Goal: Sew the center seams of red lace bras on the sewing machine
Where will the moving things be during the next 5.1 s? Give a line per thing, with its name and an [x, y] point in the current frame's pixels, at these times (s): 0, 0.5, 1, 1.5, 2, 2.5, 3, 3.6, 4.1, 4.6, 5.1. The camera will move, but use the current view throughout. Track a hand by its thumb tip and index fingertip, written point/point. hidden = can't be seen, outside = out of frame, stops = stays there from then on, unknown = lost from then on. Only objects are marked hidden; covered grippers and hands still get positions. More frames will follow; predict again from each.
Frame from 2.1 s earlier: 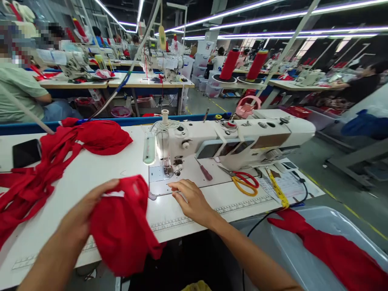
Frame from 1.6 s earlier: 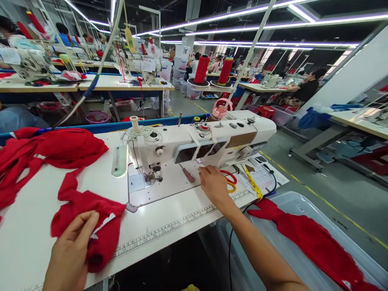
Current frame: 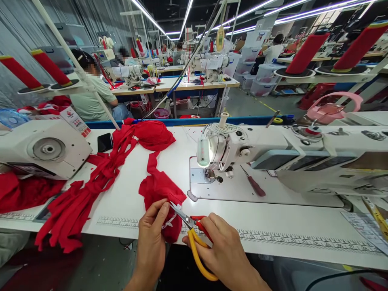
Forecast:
red bra with white label: [162, 196] [164, 195] [163, 195] [163, 195] [165, 197] [168, 199] [167, 199] [169, 199] [164, 201] [161, 203] [154, 220]
scissors with red and yellow handles: [195, 232] [197, 231] [198, 233] [200, 226] [197, 220] [215, 222] [194, 215] [219, 227] [304, 212] [310, 216] [310, 216]
left hand: [170, 202]/[168, 200] [172, 203]/[170, 201] [172, 204]/[170, 203] [173, 202]/[171, 202] [174, 206]/[172, 206] [177, 208]/[175, 207] [183, 213]/[183, 218] [190, 212]/[190, 217] [176, 209]/[175, 209] [179, 216]/[180, 214] [166, 228]/[175, 225]
right hand: [189, 231]/[197, 228] [189, 231]/[198, 230] [188, 241]/[208, 247] [195, 228]/[203, 226] [195, 221]/[201, 220] [200, 217]/[213, 220] [192, 217]/[198, 216] [217, 221]/[219, 223] [303, 212]/[317, 222] [185, 217]/[182, 216] [167, 225]/[149, 223]

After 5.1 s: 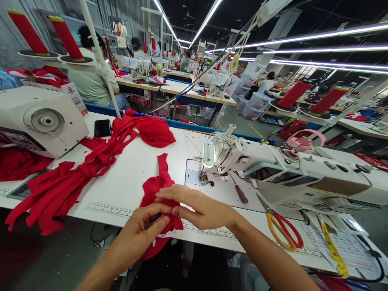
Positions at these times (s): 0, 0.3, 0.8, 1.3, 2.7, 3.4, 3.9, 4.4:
red bra with white label: [161, 206] [153, 220] [185, 211] [189, 211] [187, 213] [192, 214] [188, 215] [192, 213]
left hand: [172, 214]/[178, 214] [154, 213]/[154, 214] [189, 201]/[187, 202] [194, 200]/[190, 207] [195, 203]/[193, 209] [200, 202]/[192, 209] [198, 210]/[196, 215] [197, 209]/[190, 212]
right hand: [174, 211]/[158, 208] [162, 213]/[163, 212] [197, 208]/[201, 209] [202, 206]/[196, 201] [201, 206]/[198, 198] [207, 203]/[202, 202] [205, 209]/[204, 213] [216, 200]/[218, 206]

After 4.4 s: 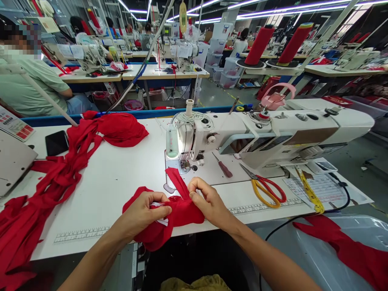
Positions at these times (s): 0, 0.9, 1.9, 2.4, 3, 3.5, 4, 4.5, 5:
left hand: [173, 208]/[166, 214] [173, 216]/[166, 219] [169, 205]/[169, 215] [174, 206]/[173, 214] [172, 201]/[171, 212] [160, 215]/[171, 220] [164, 214]/[170, 218] stops
right hand: [192, 191]/[194, 198] [209, 180]/[204, 190] [182, 206]/[178, 217] [177, 205]/[173, 208] [189, 197]/[184, 197] [183, 209]/[184, 213] [181, 212]/[174, 217] [182, 209]/[180, 214] [190, 194]/[195, 202]

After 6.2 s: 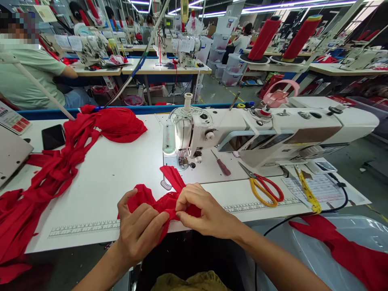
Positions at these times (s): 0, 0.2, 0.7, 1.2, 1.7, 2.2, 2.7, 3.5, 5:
red bra with white label: [166, 205] [165, 206] [166, 207] [165, 206] [167, 207] [165, 210] [157, 217] [155, 219] [159, 214]
left hand: [164, 211]/[168, 216] [163, 213]/[168, 217] [162, 211]/[167, 218] [163, 216]/[169, 220] [162, 213]/[166, 218] [162, 201]/[159, 209] [163, 204]/[164, 213] [162, 211]/[164, 216] [164, 205]/[161, 209]
right hand: [182, 212]/[184, 216] [181, 214]/[184, 217] [185, 203]/[191, 206] [180, 219]/[183, 219] [188, 194]/[194, 196] [209, 183]/[209, 189] [170, 205]/[164, 206] [170, 208]/[171, 212] [173, 205]/[165, 211]

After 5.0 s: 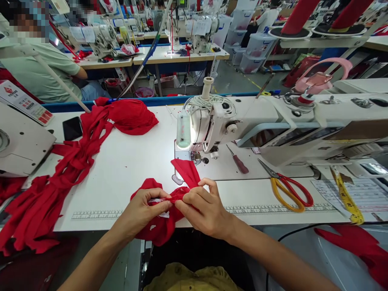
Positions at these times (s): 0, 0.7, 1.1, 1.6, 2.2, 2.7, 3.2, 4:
red bra with white label: [170, 210] [167, 208] [167, 207] [165, 210] [167, 212] [149, 217] [133, 185] [156, 184]
left hand: [175, 201]/[172, 204] [175, 197]/[173, 198] [175, 198]/[173, 200] [175, 202]/[173, 208] [171, 203]/[176, 204] [143, 208]/[145, 206] [165, 164]/[165, 163] [185, 163]/[185, 163]
right hand: [185, 202]/[176, 207] [182, 198]/[176, 200] [183, 199]/[178, 200] [176, 202]/[168, 195] [177, 199]/[180, 206] [145, 204]/[146, 208] [168, 170]/[169, 174] [193, 171]/[190, 172]

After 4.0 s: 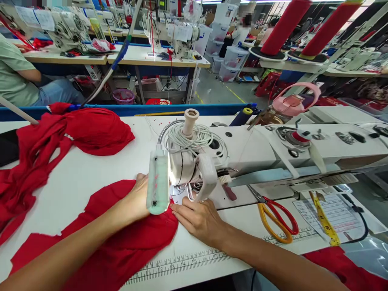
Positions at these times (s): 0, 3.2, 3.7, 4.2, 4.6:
red bra with white label: [124, 238] hidden [123, 187] [122, 187] [123, 208]
right hand: [176, 210]/[172, 208] [202, 189]/[195, 190] [205, 186]/[196, 187] [201, 189]/[196, 195] [197, 187]/[193, 193]

